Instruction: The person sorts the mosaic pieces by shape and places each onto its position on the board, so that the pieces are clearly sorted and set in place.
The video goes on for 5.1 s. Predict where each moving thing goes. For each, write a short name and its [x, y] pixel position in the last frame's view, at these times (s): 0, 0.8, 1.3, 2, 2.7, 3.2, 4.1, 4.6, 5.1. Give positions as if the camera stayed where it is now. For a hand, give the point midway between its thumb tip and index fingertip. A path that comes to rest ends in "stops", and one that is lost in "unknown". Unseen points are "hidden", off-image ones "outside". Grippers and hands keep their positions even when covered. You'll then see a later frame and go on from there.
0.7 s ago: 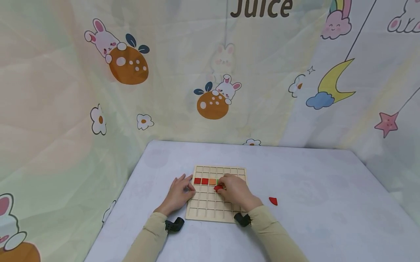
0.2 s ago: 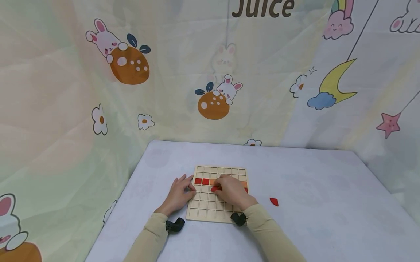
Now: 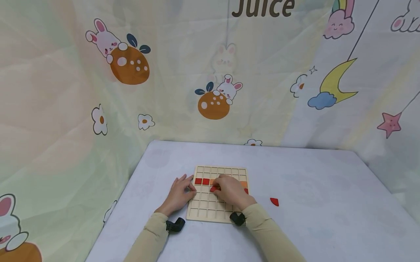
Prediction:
red quarter-circle mosaic piece: [275, 202] [275, 202] [275, 202] [275, 201] [275, 201] [275, 201] [268, 198] [261, 193] [253, 189]
right hand: [214, 191] [220, 191] [233, 193] [261, 189] [274, 196] [281, 200] [271, 200] [265, 196] [255, 192]

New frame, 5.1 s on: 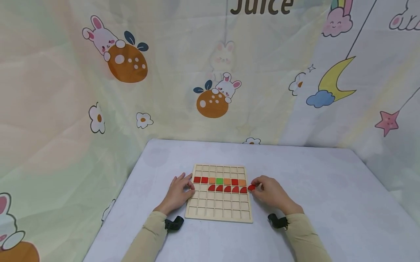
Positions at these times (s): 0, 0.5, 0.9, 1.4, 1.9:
red quarter-circle mosaic piece: [251, 188] [238, 182] [227, 182] [212, 185] [204, 186]
right hand: [254, 190] [239, 185] [228, 184] [214, 187] [205, 188]

